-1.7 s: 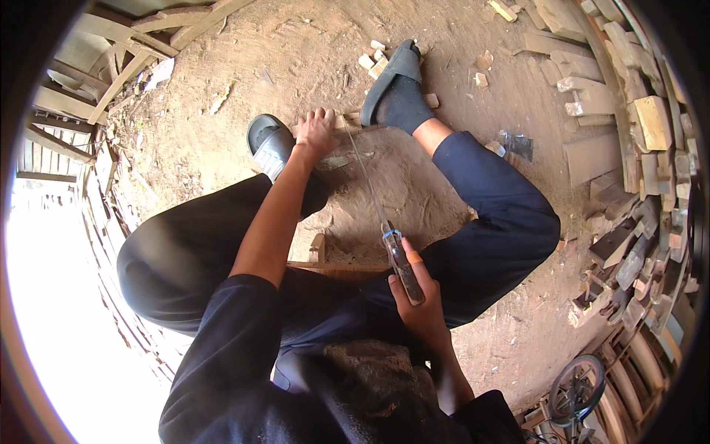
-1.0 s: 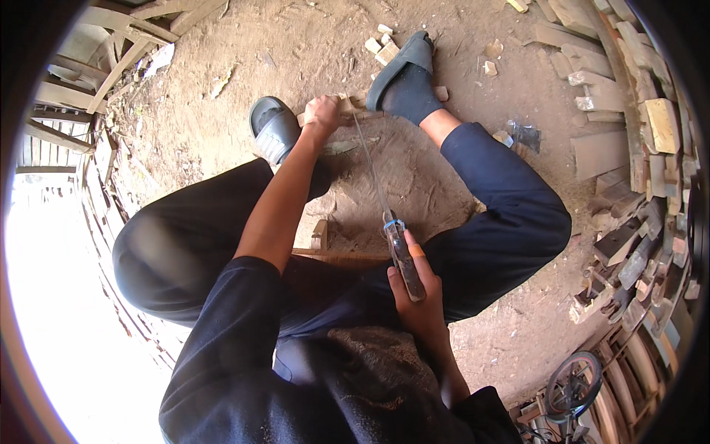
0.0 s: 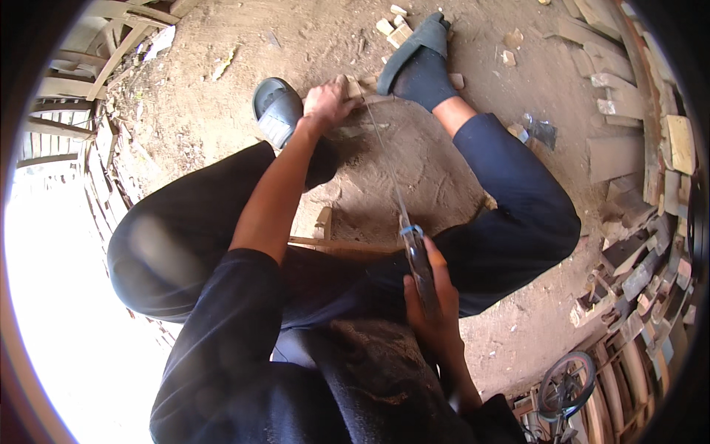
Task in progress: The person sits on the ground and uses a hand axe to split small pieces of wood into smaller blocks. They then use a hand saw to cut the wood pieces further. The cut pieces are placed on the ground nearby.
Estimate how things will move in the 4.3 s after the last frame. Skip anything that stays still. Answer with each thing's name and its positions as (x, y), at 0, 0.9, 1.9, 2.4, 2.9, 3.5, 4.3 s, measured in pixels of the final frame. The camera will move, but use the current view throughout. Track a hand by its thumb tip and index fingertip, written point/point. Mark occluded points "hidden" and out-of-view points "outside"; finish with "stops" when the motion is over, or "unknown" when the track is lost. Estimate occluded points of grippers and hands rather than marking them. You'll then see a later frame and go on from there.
hand saw: (406, 220) (387, 186) (399, 209) (400, 213) (406, 232) (403, 223) (404, 232)
right hand: (408, 273)/(427, 233) (394, 248)/(406, 210) (407, 268)/(415, 233) (403, 267)/(413, 234) (411, 282)/(420, 248) (404, 272)/(419, 237) (406, 280)/(417, 246)

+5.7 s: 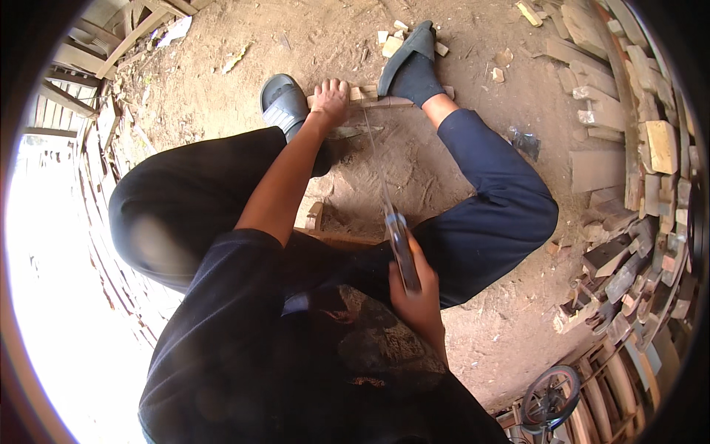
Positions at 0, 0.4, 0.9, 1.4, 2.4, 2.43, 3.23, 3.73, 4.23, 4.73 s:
hand saw: (389, 209) (397, 211) (399, 218) (392, 193) (387, 175) (387, 176) (401, 217) (401, 213) (392, 189) (397, 210)
left hand: (349, 107)/(342, 86) (348, 105)/(344, 90) (351, 105)/(342, 87) (356, 107)/(342, 86) (366, 109)/(343, 90) (367, 109)/(344, 89) (365, 108)/(344, 92) (366, 106)/(346, 85) (352, 111)/(349, 79) (346, 102)/(346, 89)
right hand: (397, 260)/(407, 226) (403, 261)/(412, 226) (401, 269)/(413, 237) (397, 257)/(406, 227) (397, 250)/(408, 213) (397, 247)/(407, 211) (405, 267)/(417, 231) (411, 268)/(422, 232) (396, 246)/(405, 215) (402, 264)/(414, 227)

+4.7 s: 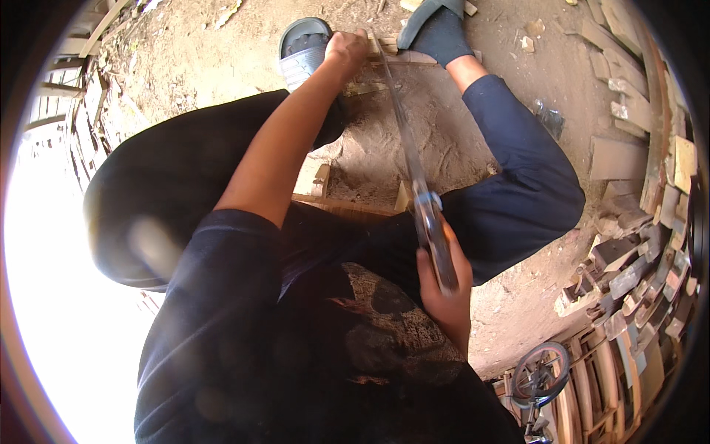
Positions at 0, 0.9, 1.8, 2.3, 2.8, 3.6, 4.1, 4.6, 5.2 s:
hand saw: (419, 184) (422, 200) (406, 134) (410, 174) (417, 203) (407, 153) (414, 181) (414, 176) (421, 199)
right hand: (422, 246)/(437, 206) (420, 243)/(435, 204) (407, 203)/(418, 168) (409, 232)/(423, 198) (419, 255)/(434, 216) (413, 231)/(424, 195) (417, 240)/(430, 202) (420, 235)/(433, 195) (421, 245)/(434, 211)

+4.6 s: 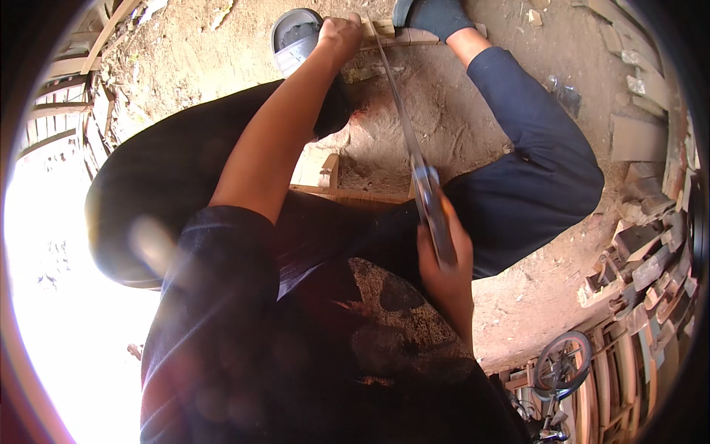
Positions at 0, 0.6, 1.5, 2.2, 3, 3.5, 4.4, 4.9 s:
hand saw: (417, 162) (426, 186) (405, 119) (403, 107) (396, 95) (391, 97) (371, 84) (371, 82)
left hand: (349, 37)/(346, 25) (349, 40)/(346, 27) (359, 41)/(350, 34) (363, 42)/(347, 32) (368, 37)/(349, 20) (367, 10)/(363, 12) (458, 104)/(455, 107) (453, 96)/(440, 91)
right hand: (427, 225)/(438, 182) (428, 235)/(441, 198) (409, 184)/(422, 153) (408, 170)/(421, 144) (397, 150)/(416, 117) (387, 158)/(404, 123) (357, 178)/(385, 132) (348, 174)/(390, 128)

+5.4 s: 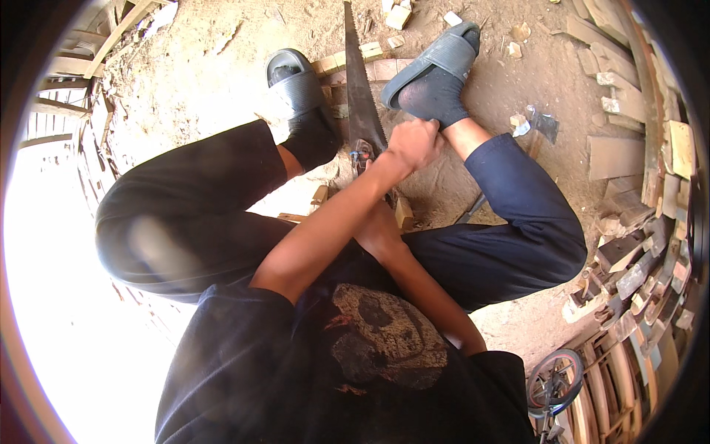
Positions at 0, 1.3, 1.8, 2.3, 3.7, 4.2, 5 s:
left hand: (437, 136)/(427, 134) (328, 80)/(329, 61) (341, 87)/(328, 58) stops
right hand: (341, 211)/(368, 165) (358, 191)/(384, 154) (356, 189)/(382, 154) (357, 186)/(382, 151) (350, 189)/(379, 153) (350, 189)/(379, 153) (362, 182)/(384, 154)

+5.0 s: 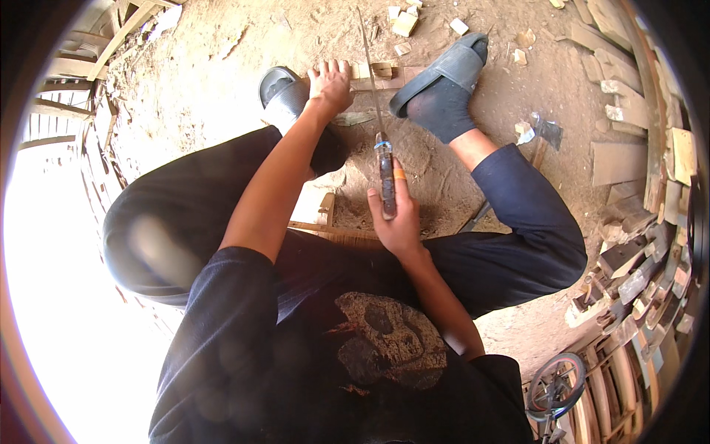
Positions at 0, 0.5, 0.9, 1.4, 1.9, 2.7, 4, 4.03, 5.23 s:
hand saw: (380, 131) (412, 156) (406, 170) (405, 177) (407, 179) (411, 195) (420, 225) (419, 221) (414, 221)
left hand: (354, 93)/(342, 63) (352, 84)/(346, 61) (356, 75)/(355, 69) (357, 88)/(357, 69) (367, 90)/(367, 66) (368, 93)/(356, 72) (359, 80)/(352, 69) (357, 79)/(352, 68) (360, 79)/(352, 62)
right hand: (373, 192)/(396, 164) (415, 223)/(428, 197) (412, 238)/(424, 211) (413, 243)/(425, 213) (415, 245)/(429, 213) (413, 256)/(427, 222) (423, 286)/(440, 250) (422, 283)/(438, 248) (410, 279)/(432, 244)

